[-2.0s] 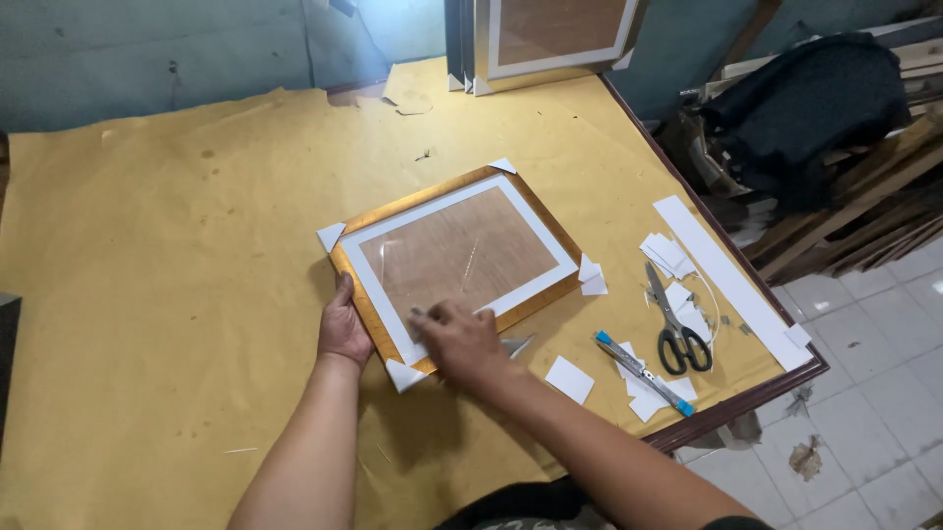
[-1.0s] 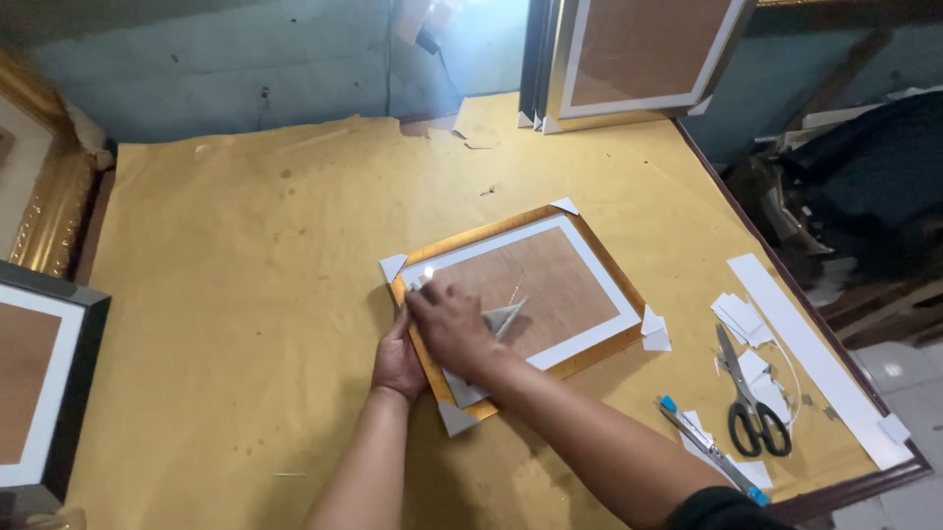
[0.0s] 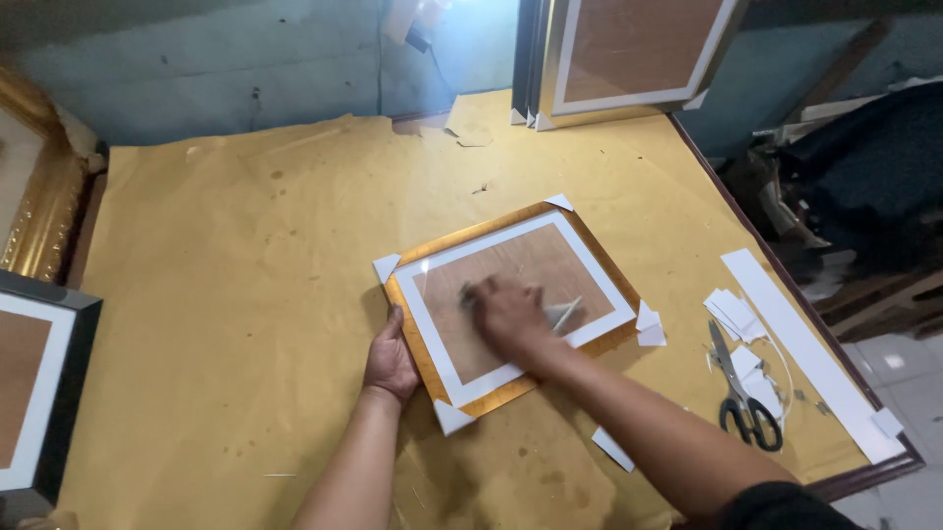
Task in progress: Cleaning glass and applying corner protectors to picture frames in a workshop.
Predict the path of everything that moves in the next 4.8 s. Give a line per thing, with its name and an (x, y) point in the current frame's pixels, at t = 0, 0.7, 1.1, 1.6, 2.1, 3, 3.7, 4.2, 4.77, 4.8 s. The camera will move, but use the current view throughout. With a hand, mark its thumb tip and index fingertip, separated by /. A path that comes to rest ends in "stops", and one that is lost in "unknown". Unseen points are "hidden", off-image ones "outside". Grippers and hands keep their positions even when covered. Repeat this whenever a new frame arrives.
grey cleaning cloth: (554, 314) (641, 308) (576, 326) (552, 343) (529, 348) (600, 355) (572, 381) (540, 386) (523, 330) (542, 319)
right hand: (477, 302)/(476, 300) (585, 266)/(582, 245) (498, 309)/(485, 295) (477, 342)/(457, 323) (447, 358)/(427, 336) (535, 324)/(532, 310) (492, 388)/(471, 367) (447, 391)/(433, 360) (446, 331)/(434, 312) (456, 321)/(445, 305)

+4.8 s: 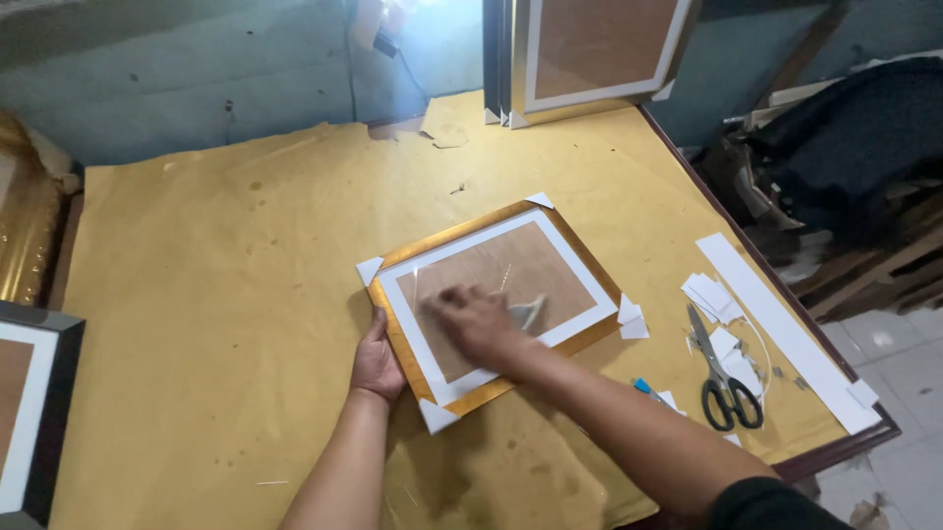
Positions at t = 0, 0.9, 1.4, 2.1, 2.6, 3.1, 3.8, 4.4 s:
grey cleaning cloth: (523, 312) (532, 307) (608, 302) (605, 322) (632, 321) (654, 322) (503, 369) (529, 359)
left hand: (383, 302)/(408, 295) (384, 303)/(392, 287) (384, 302)/(388, 282) (383, 307)/(391, 292) (382, 305)/(390, 288) (381, 305)/(386, 288) stops
right hand: (438, 319)/(427, 304) (450, 314)/(452, 309) (543, 289)/(535, 263) (545, 284)/(542, 285) (574, 315)/(557, 299) (599, 310)/(581, 300) (437, 398)/(413, 389) (467, 388)/(438, 373)

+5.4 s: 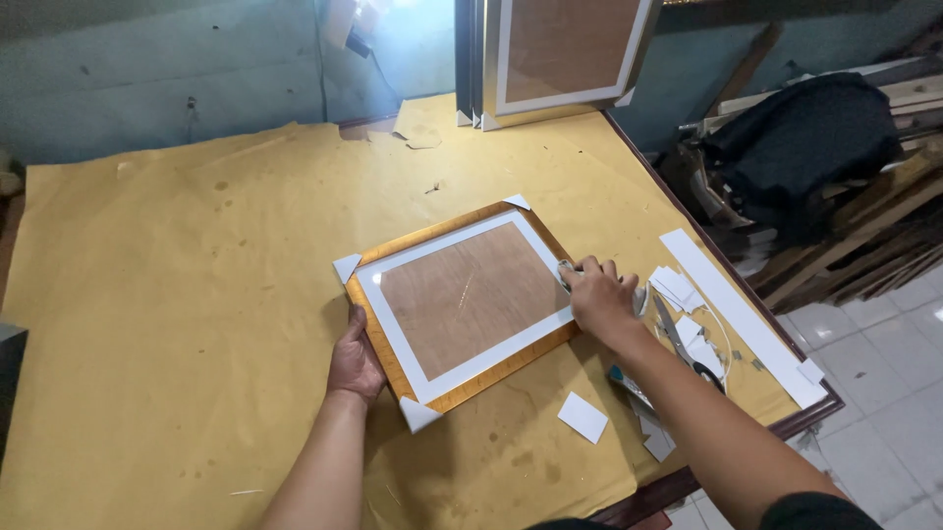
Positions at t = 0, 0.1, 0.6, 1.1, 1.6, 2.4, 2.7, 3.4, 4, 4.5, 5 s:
gold picture frame with white corner protectors: (467, 303) (468, 303) (470, 297) (471, 300) (467, 297) (468, 298) (466, 296) (464, 303) (433, 340) (512, 306) (613, 275)
grey cleaning cloth: (637, 299) (622, 281) (439, 274) (543, 307) (521, 335) (597, 298) (491, 347) (586, 335) (635, 365) stops
left hand: (363, 305)/(366, 289) (362, 303)/(367, 288) (358, 292)/(366, 278) (360, 302)/(369, 286) (358, 301)/(366, 285) (359, 302)/(369, 285) (359, 302)/(370, 286) (349, 306)/(380, 292) (332, 366)/(352, 351) (393, 336)/(403, 298) (501, 227)/(511, 257)
right hand: (584, 286)/(560, 277) (564, 259)/(542, 252) (361, 293)/(357, 281) (483, 323)/(467, 312) (454, 351)/(437, 338) (543, 269)/(534, 251) (431, 372)/(398, 350) (528, 350)/(504, 326) (669, 375)/(661, 360) (696, 254)/(701, 240) (753, 243)/(730, 244)

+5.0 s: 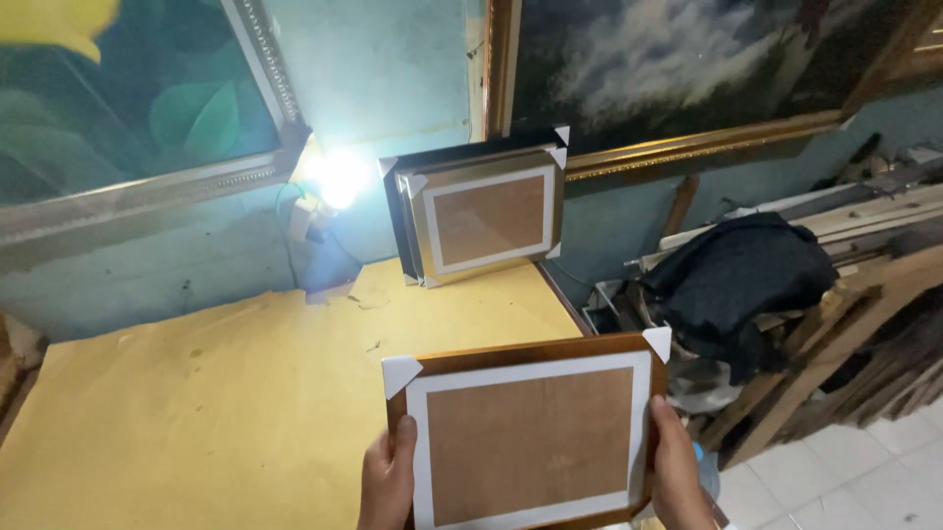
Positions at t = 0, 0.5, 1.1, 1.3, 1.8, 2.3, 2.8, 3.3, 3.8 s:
gold picture frame with white corner protectors: (530, 445) (552, 372) (557, 270) (546, 264) (541, 234) (498, 200) stops
left hand: (407, 418)/(423, 442) (450, 352)/(444, 362) (470, 286)/(477, 291) (467, 274)/(472, 279) (438, 247)/(458, 260) (419, 218)/(443, 208) (455, 345)/(456, 339) outside outside
right hand: (658, 401)/(641, 397) (650, 337)/(633, 337) (641, 242)/(630, 248) (628, 231)/(619, 239) (610, 196)/(596, 209) (600, 161)/(570, 172) (525, 298)/(499, 302) (428, 516)/(423, 497) outside

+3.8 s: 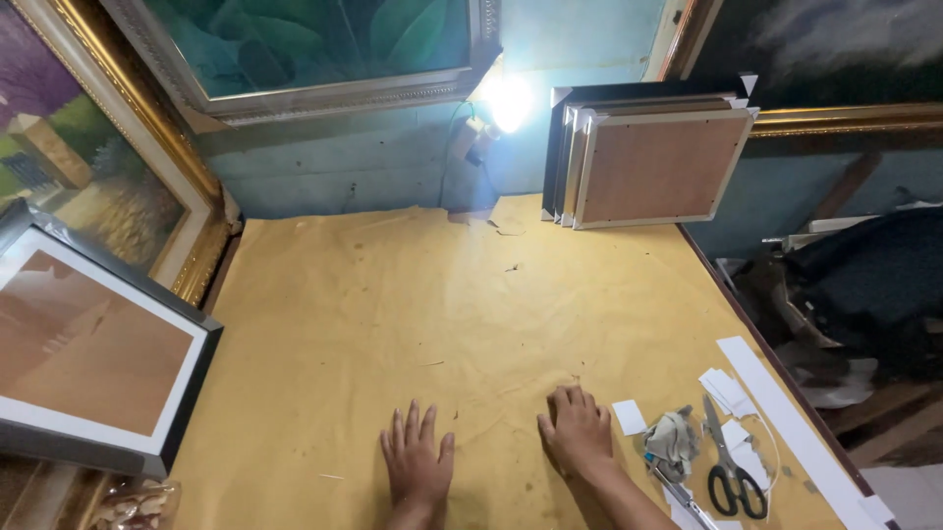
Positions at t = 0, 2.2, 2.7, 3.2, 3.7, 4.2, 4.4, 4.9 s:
black picture frame with white mat: (85, 350) (141, 328) (207, 275) (373, 338) (504, 387) stops
strip of clear protective film: hidden hidden hidden (376, 256) (494, 321) stops
left hand: (450, 436)/(432, 407) (31, 300)/outside (140, 280)/(145, 286) (253, 347)/(246, 348) (420, 397)/(412, 405) (433, 406)/(400, 394) (446, 432)/(423, 404) (447, 475)/(437, 452)

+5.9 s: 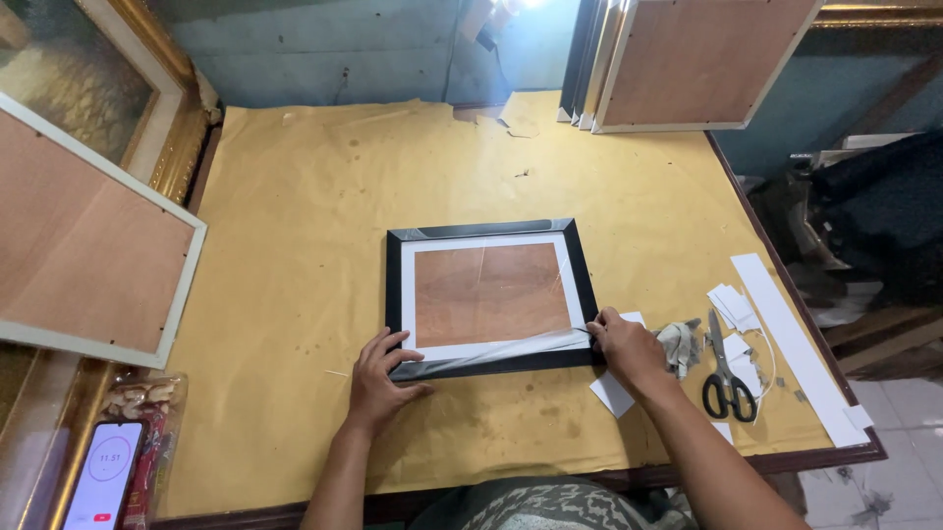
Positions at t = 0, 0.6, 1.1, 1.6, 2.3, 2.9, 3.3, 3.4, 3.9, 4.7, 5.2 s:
strip of clear protective film: (498, 352) (497, 328) (473, 328) (443, 355) (457, 340) (551, 358) (571, 376) (589, 370) (591, 357) (570, 352) (573, 325)
strip of clear protective film: (482, 230) (482, 230) (482, 230) (481, 224) (468, 319) (579, 330) (585, 371) (600, 364) (604, 351) (584, 358) (574, 310)
left hand: (437, 386)/(420, 359) (483, 361)/(456, 303) (487, 319)/(490, 336) (431, 325)/(439, 326) (461, 308)/(473, 313) (586, 395)/(561, 388) (588, 382)/(565, 394) (579, 371)/(568, 395) (579, 364)/(573, 382) (543, 323)/(547, 337) (560, 347)/(561, 330)
right hand: (590, 325)/(600, 332) (560, 337)/(568, 344) (569, 252)/(563, 257) (548, 236)/(547, 222) (555, 360)/(534, 374) (550, 321)/(537, 322) (607, 295)/(608, 304) (641, 284)/(637, 300) (611, 320)/(600, 320) (607, 333)/(621, 355) (600, 343)/(586, 354)

